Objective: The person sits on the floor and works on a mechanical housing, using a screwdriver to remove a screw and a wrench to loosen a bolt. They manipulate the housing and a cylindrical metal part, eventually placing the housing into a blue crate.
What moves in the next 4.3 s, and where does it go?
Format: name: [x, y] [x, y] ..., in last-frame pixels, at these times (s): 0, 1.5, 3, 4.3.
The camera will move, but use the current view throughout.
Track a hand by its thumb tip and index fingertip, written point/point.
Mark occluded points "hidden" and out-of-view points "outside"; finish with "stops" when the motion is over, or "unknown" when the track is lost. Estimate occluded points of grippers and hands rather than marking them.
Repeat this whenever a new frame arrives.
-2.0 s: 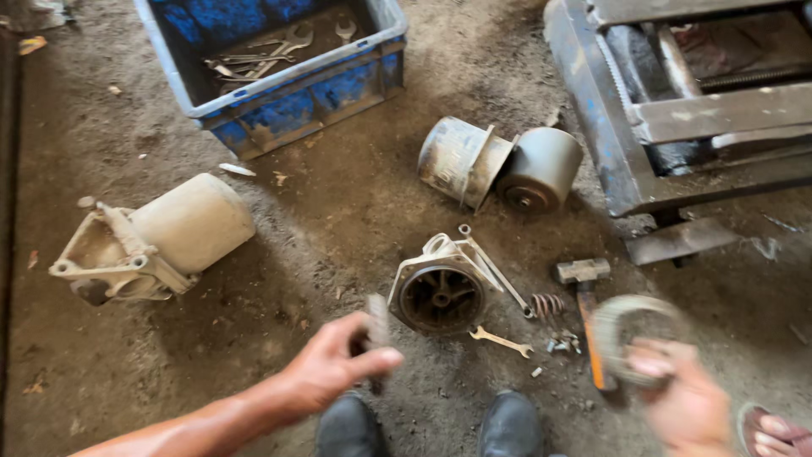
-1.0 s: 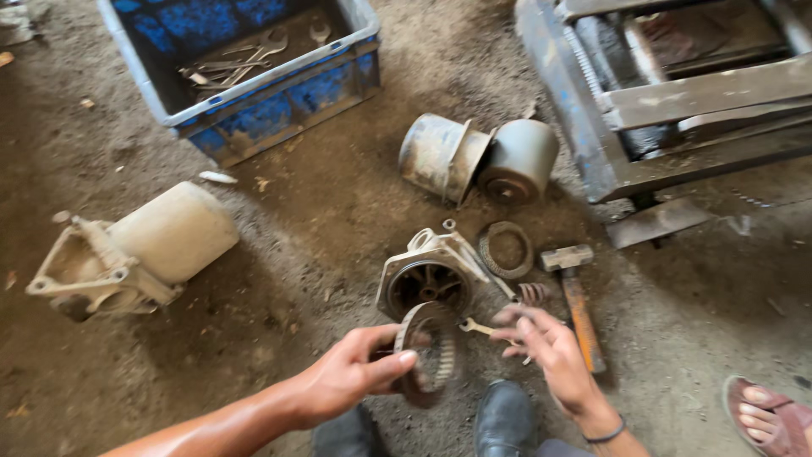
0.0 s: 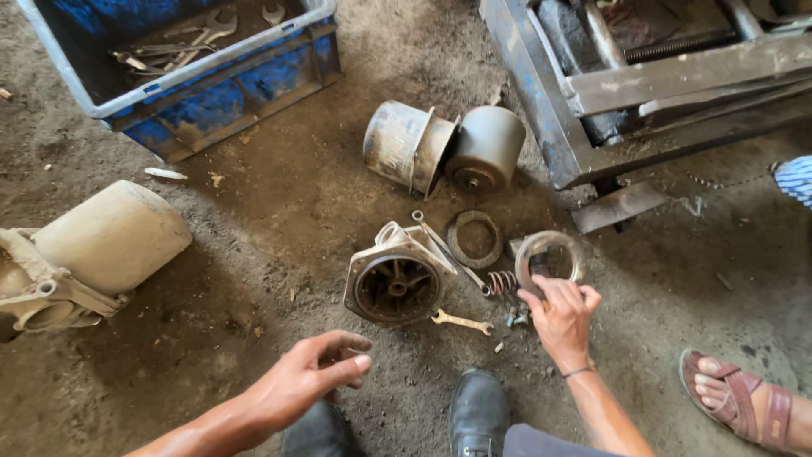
perforated metal ring: [548, 264] [517, 333] [498, 334] [498, 334]
open cast metal housing: [396, 278] [396, 278] [402, 279] [387, 310]
left hand: [364, 361]/[367, 349] [359, 371]/[352, 368] [383, 281]/[382, 252] [358, 323]/[343, 311]
right hand: [517, 298]/[530, 281] [524, 349]/[549, 329] [424, 276]/[432, 259] [471, 335]/[475, 323]

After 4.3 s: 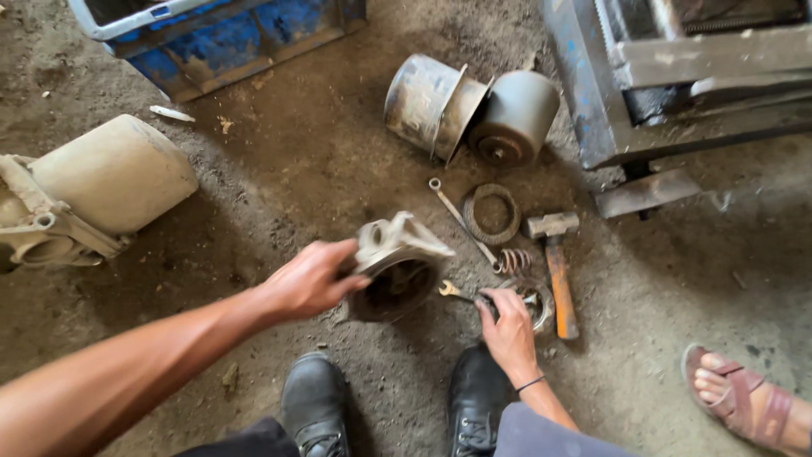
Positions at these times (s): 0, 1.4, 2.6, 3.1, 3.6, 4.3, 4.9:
open cast metal housing: [396, 269] [353, 284] [356, 278] [363, 275] [372, 284] [358, 279] [358, 279]
blue plastic crate: [222, 38] [222, 38] [222, 38] [222, 38] [222, 38] [222, 38] outside
left hand: [366, 280]/[351, 267] [327, 299]/[317, 291] [322, 292]/[318, 283] [362, 324]/[354, 317] [393, 332]/[377, 330] [130, 113]/[74, 70] [179, 143]/[114, 81]
right hand: [479, 302]/[484, 291] [380, 286]/[390, 241] [376, 286]/[392, 237] [368, 309]/[388, 246] [406, 315]/[409, 252] [384, 198]/[368, 164] [211, 89]/[231, 62]

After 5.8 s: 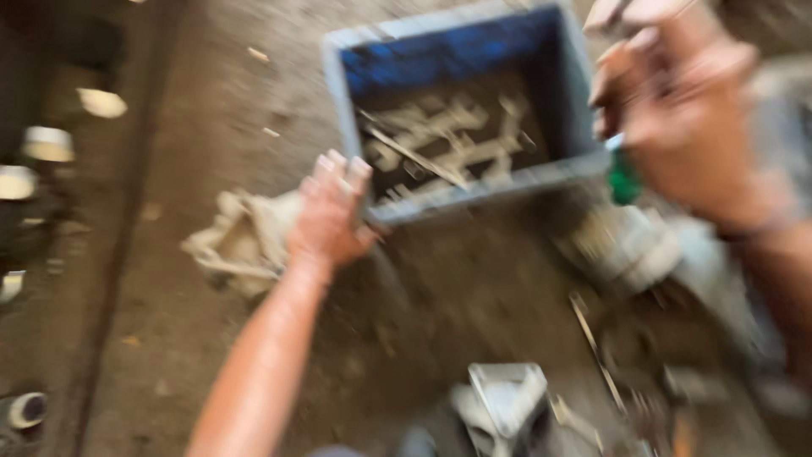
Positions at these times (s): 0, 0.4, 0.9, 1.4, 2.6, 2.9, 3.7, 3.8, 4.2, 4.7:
open cast metal housing: [505, 406] [505, 406] outside outside [535, 450] [542, 452] stops
long green-handled screwdriver: [619, 146] outside outside [770, 456] outside outside [698, 384] [700, 401] [699, 437] outside
left hand: [381, 232]/[358, 160] [483, 323]/[489, 275] outside outside/[553, 414] [526, 433]/[518, 448] [528, 430]/[522, 447] [531, 430]/[521, 444] [532, 429]/[522, 446] [531, 431]/[521, 448] [528, 427]/[521, 441]
right hand: [620, 65]/[617, 61] outside outside [739, 455]/[680, 452] outside outside [656, 368]/[624, 401] [658, 375]/[628, 409] [665, 393]/[639, 434] [650, 454]/outside

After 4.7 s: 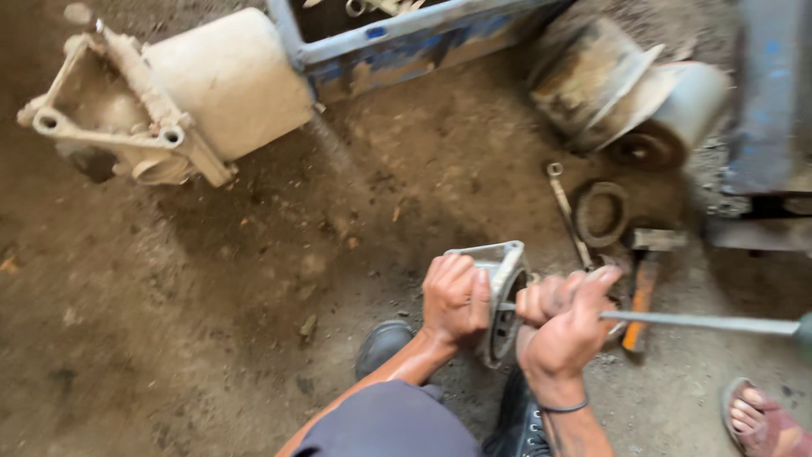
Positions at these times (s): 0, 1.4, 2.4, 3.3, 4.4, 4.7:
open cast metal housing: [495, 297] [520, 280] [514, 279] [514, 279] [509, 275] [507, 277]
long green-handled screwdriver: [691, 321] [799, 304] [787, 377] [780, 385] [730, 295] [747, 348]
left hand: [485, 274]/[477, 290] [559, 263]/[538, 271] [542, 245]/[535, 250] [537, 251]/[526, 259] [520, 242]/[506, 252] [521, 238]/[515, 245]
right hand: [617, 270]/[572, 314] outside/[801, 297] outside/[731, 305] outside/[712, 319] [690, 320]/[631, 307] [789, 355]/[697, 329]

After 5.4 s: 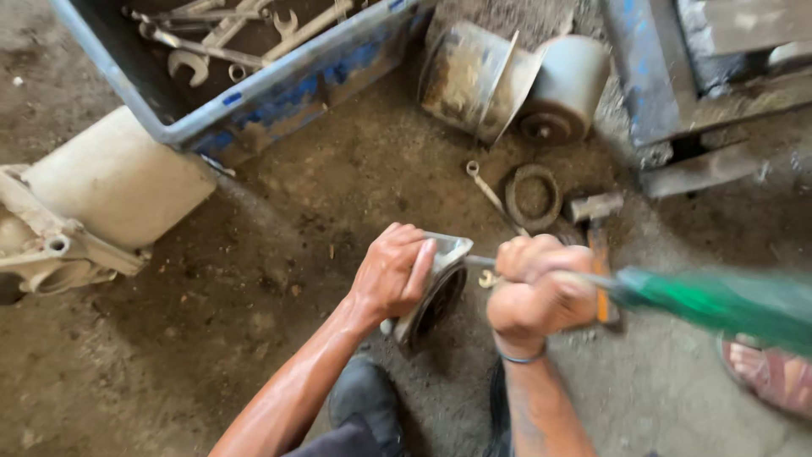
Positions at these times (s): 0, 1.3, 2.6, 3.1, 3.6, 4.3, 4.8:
open cast metal housing: [433, 287] [417, 292] [416, 294] [417, 294] [406, 286] [399, 293] [381, 297]
long green-handled screwdriver: [609, 283] [513, 216] [455, 272] stops
left hand: [433, 249]/[426, 261] [407, 240]/[402, 255] [409, 239]/[399, 255] [405, 240]/[395, 255] [395, 237]/[392, 249] [370, 246]/[372, 261] [320, 271]/[310, 259]
right hand: [576, 268]/[542, 269] [504, 229]/[497, 262] [442, 275]/[436, 262] [445, 268]/[442, 253] [419, 280]/[429, 258] [470, 279]/[475, 270] [448, 256]/[447, 257]

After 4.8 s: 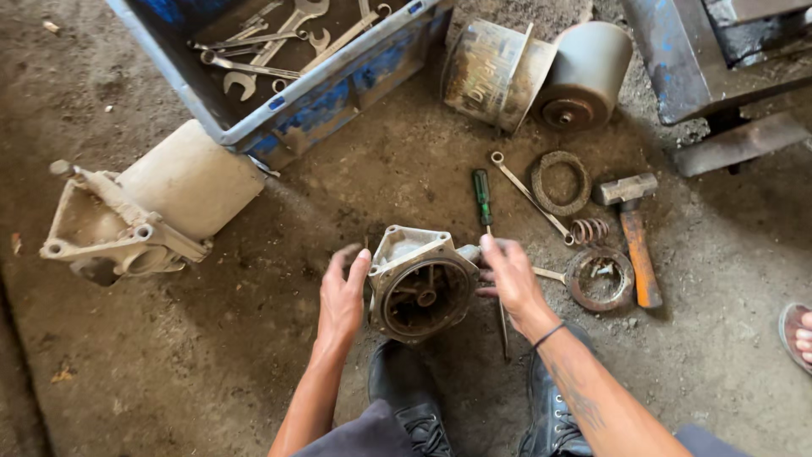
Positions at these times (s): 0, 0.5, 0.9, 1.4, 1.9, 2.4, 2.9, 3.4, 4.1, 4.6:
open cast metal housing: [422, 286] [421, 237] [412, 229] [426, 233] [444, 249] [442, 271] [442, 271] [442, 271] [442, 271] [454, 271]
small ring wrench: hidden hidden hidden hidden hidden hidden hidden hidden [554, 262] [551, 302]
left hand: [364, 255]/[356, 247] [358, 263]/[374, 242] [354, 267]/[332, 244] [445, 264]/[390, 217] [457, 296]/[434, 243] [191, 96]/[103, 41] [199, 120]/[140, 76] [197, 119]/[139, 74] [235, 128]/[186, 88] [501, 311]/[465, 285]
right hand: [484, 243]/[485, 246] [479, 232]/[488, 213] [439, 227]/[436, 200] [450, 244]/[444, 211] [501, 266]/[497, 237] [510, 237]/[486, 216] [252, 49]/[255, 45] [263, 46]/[259, 33] [562, 274]/[548, 263] [561, 306]/[551, 296]

